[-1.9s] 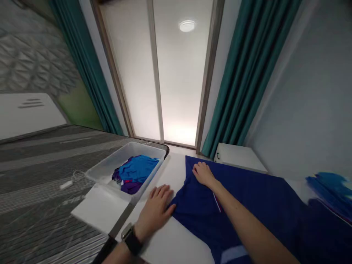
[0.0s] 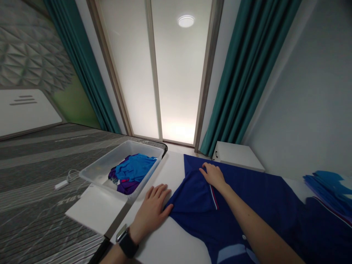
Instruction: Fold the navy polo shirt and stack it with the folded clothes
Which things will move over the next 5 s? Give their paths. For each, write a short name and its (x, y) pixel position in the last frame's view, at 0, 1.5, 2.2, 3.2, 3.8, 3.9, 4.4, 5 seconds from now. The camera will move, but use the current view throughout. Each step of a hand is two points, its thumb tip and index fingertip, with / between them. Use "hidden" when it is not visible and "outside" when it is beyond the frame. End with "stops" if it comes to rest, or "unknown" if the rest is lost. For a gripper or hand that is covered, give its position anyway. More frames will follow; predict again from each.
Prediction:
left hand: (170, 204)/(172, 192) (169, 200)/(172, 191) (169, 203)/(172, 192) (198, 198)/(200, 181) (203, 214)/(201, 188) (202, 202)/(201, 183) (191, 187)/(193, 174) (186, 180)/(189, 172)
right hand: (201, 169)/(203, 168) (200, 190)/(202, 177) (181, 193)/(182, 178) (201, 197)/(203, 180) (202, 192)/(204, 179) (205, 189)/(205, 178) (207, 191)/(207, 179) (207, 204)/(201, 190)

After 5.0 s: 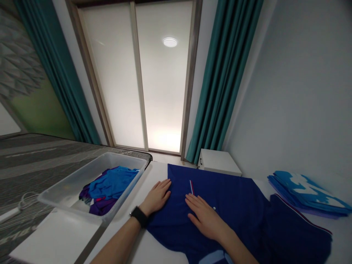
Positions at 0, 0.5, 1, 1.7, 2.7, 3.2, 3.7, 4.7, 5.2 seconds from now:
left hand: (169, 191)/(172, 183) (175, 197)/(175, 183) (194, 225)/(193, 200) (194, 196)/(191, 181) (178, 178)/(174, 169) (171, 171)/(168, 164) (172, 171)/(170, 165) (188, 191)/(187, 179) (206, 213)/(203, 195)
right hand: (189, 215)/(183, 201) (194, 207)/(189, 196) (200, 209)/(195, 195) (219, 206)/(218, 193) (215, 206)/(215, 193) (215, 207)/(215, 194) unknown

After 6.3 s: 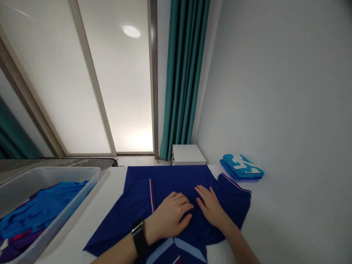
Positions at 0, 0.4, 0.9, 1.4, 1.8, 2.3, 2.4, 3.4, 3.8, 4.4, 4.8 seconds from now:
left hand: (191, 217)/(196, 211) (216, 198)/(218, 195) (216, 206)/(221, 201) (202, 173)/(205, 178) (204, 183)/(198, 172) (203, 180)/(200, 171) (201, 184)/(200, 174) (211, 262)/(211, 252) (210, 253)/(209, 249) (211, 254)/(212, 250) (196, 247)/(202, 234)
right hand: (198, 199)/(194, 189) (223, 207)/(217, 196) (245, 197)/(246, 190) (227, 193)/(221, 179) (204, 216)/(192, 205) (226, 216)/(224, 200) (226, 219)/(225, 202) (237, 212)/(231, 206) (231, 217)/(224, 210) (221, 238)/(216, 219) (207, 213)/(202, 210)

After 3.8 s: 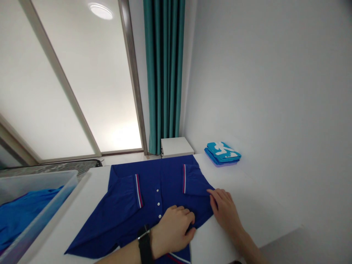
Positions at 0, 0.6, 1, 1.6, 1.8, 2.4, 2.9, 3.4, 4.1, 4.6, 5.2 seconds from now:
left hand: (193, 230)/(192, 227) (193, 232)/(194, 228) (180, 229)/(185, 217) (177, 239)/(180, 213) (177, 238)/(179, 212) (171, 203)/(177, 199) (173, 198)/(174, 199) (172, 201)/(172, 201) (171, 197)/(173, 199) (172, 196)/(172, 199) (170, 193)/(171, 196)
right hand: (212, 197)/(206, 193) (204, 216)/(199, 201) (190, 198)/(186, 195) (184, 188)/(183, 192) (175, 193)/(175, 197) (202, 201)/(197, 193) (222, 202)/(216, 200) (187, 206)/(181, 195) (197, 205)/(190, 197) (218, 207)/(214, 202) (192, 175)/(187, 174)

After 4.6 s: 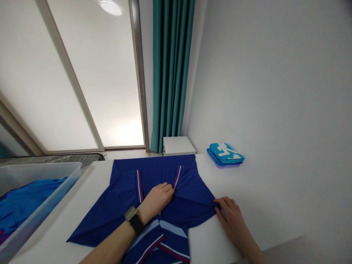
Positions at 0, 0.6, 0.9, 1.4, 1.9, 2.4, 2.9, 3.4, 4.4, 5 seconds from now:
navy polo shirt: (158, 198) (158, 195) (158, 195) (158, 194) (158, 195) (158, 194) (158, 195) (158, 195) (158, 190) (157, 190)
left hand: (172, 194)/(172, 197) (171, 191)/(172, 194) (179, 214)/(180, 197) (182, 230)/(181, 202) (183, 230)/(182, 203) (173, 189)/(171, 191) (171, 190)/(170, 194) (170, 191)/(170, 194) (182, 165)/(183, 165) (182, 166)/(181, 167)
right hand: (218, 208)/(214, 203) (193, 175)/(188, 173) (180, 167)/(180, 167) (180, 167)/(179, 167) (181, 166)/(180, 168) (183, 164)/(183, 168) (182, 165)/(177, 168) (180, 166)/(179, 168) (200, 164)/(195, 162) (198, 161)/(195, 163)

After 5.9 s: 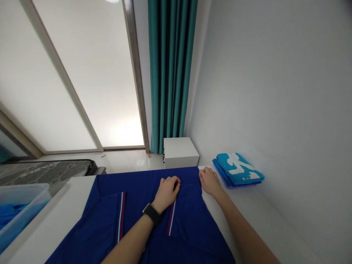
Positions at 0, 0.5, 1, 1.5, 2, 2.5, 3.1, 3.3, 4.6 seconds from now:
right hand: (202, 176)/(200, 178) (206, 178)/(200, 172) (188, 201)/(190, 186) (186, 207)/(187, 189) (203, 177)/(196, 174) (199, 174)/(195, 177) (202, 171)/(196, 166) (194, 180)/(194, 170) (189, 212)/(190, 192)

